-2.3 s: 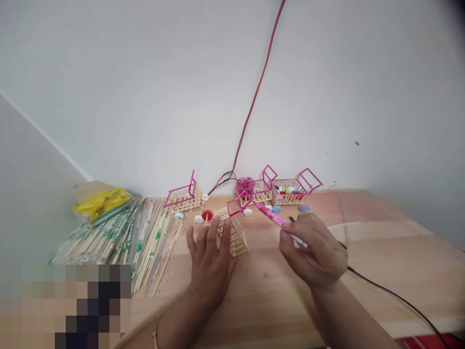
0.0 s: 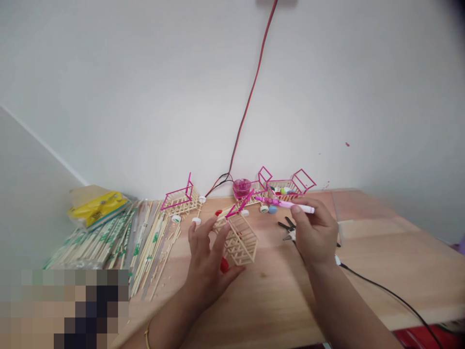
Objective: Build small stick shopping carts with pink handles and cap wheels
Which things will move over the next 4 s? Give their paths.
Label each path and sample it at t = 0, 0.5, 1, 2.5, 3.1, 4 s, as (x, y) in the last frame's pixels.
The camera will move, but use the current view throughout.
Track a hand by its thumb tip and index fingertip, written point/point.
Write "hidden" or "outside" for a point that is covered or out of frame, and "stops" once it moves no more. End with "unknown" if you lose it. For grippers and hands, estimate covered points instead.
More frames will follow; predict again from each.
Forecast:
stick shopping cart with red cap wheels: (237, 238) (230, 239) (230, 242) (233, 241) (239, 253) (239, 258)
pink and white paintbrush: (286, 205) (271, 196) (260, 202) (294, 212) (274, 219) (281, 215)
left hand: (240, 259)/(229, 226) (210, 256)/(220, 214) (209, 261)/(227, 217) (211, 234)/(227, 222) (216, 237)/(234, 227) (219, 237)/(237, 231)
right hand: (293, 206)/(293, 203) (273, 208)/(275, 197) (257, 219)/(262, 199) (319, 213)/(307, 210) (291, 227)/(284, 217) (298, 223)/(289, 214)

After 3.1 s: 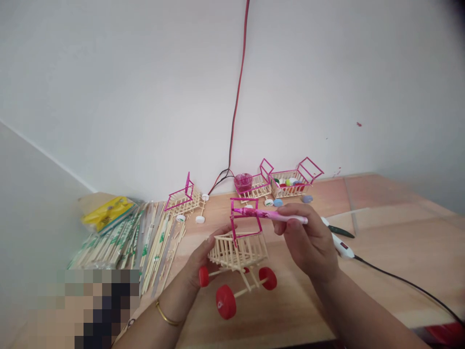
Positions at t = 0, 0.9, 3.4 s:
stick shopping cart with red cap wheels: (240, 251) (240, 256) (227, 241)
pink and white paintbrush: (271, 215) (278, 211) (283, 214)
left hand: (215, 236)/(235, 225) (218, 236)/(238, 228) (209, 228)/(232, 230)
right hand: (290, 223)/(281, 213) (296, 219)/(287, 209) (300, 208)/(290, 209)

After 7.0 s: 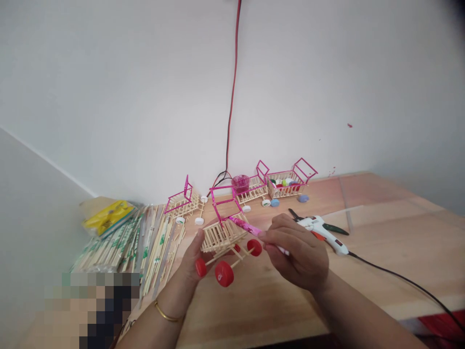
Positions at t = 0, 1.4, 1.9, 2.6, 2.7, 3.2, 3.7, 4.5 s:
pink and white paintbrush: (257, 233) (265, 224) (262, 227) (264, 231) (264, 231) (268, 224) (266, 228) (274, 222)
right hand: (267, 245)/(258, 237) (274, 231)/(266, 227) (272, 237)/(263, 231) (274, 242)/(265, 236) (276, 239)/(267, 232) (276, 232)/(268, 228) (275, 238)/(267, 232) (284, 227)/(278, 221)

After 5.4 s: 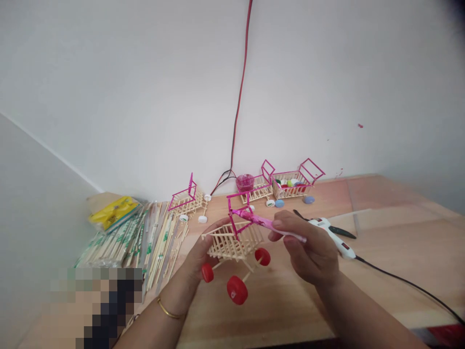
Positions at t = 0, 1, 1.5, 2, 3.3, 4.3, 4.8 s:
stick shopping cart with red cap wheels: (234, 242) (233, 241) (230, 239) (227, 226) (241, 243) (226, 225) (227, 224)
pink and white paintbrush: (270, 225) (273, 229) (269, 233) (282, 197) (262, 200) (247, 175) (248, 173)
left hand: (211, 235)/(229, 219) (210, 233)/(227, 220) (209, 232)/(226, 216) (213, 229)/(214, 211) (223, 292)/(225, 211) (226, 253)/(212, 202) (226, 251)/(214, 202)
right hand: (284, 240)/(275, 225) (290, 239)/(279, 229) (289, 243)/(275, 235) (292, 216)/(283, 204) (259, 222)/(263, 202) (247, 174)/(246, 176) (245, 172)/(245, 174)

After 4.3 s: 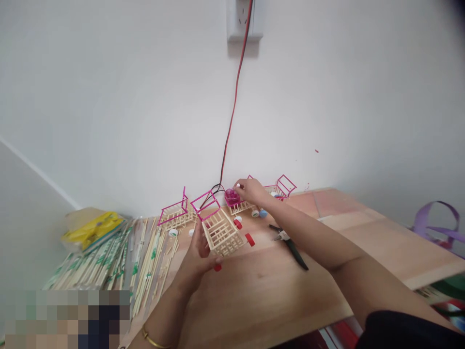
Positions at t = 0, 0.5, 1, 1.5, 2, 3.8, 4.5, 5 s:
stick shopping cart with red cap wheels: (222, 233) (222, 232) (221, 233) (232, 240) (233, 241) (236, 247) (233, 245) (236, 248)
pink and white paintbrush: (236, 189) (237, 187) (258, 185) (257, 210) (259, 214) (260, 217) (266, 232) (262, 222)
left hand: (224, 257)/(207, 213) (224, 256)/(208, 214) (221, 254)/(210, 216) (227, 272)/(215, 218) (228, 277)/(216, 219) (232, 283)/(218, 221) (232, 279)/(217, 219) (234, 285)/(220, 222)
right hand: (236, 188)/(235, 190) (235, 186)/(234, 188) (265, 180)/(260, 183) (269, 203)/(261, 205) (268, 207)/(262, 210) (266, 216)/(261, 215) (271, 225)/(268, 230) (266, 219)/(262, 222)

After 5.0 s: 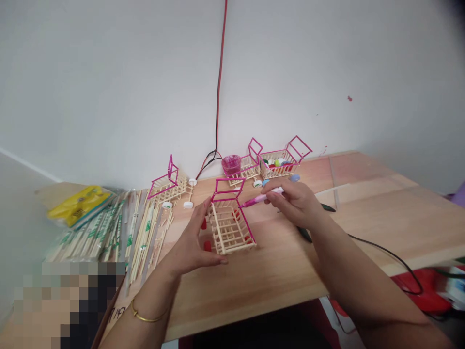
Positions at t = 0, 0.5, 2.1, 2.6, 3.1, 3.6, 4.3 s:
stick shopping cart with red cap wheels: (230, 225) (228, 224) (210, 224) stops
left hand: (226, 263)/(211, 196) (220, 265)/(211, 195) (185, 265)/(202, 195) (179, 266)/(200, 195) unknown
right hand: (268, 193)/(262, 196) (270, 193)/(263, 191) (278, 198)/(269, 191) (280, 192)/(269, 186) (280, 193)/(269, 188) (278, 193)/(267, 188) (279, 200)/(270, 194)

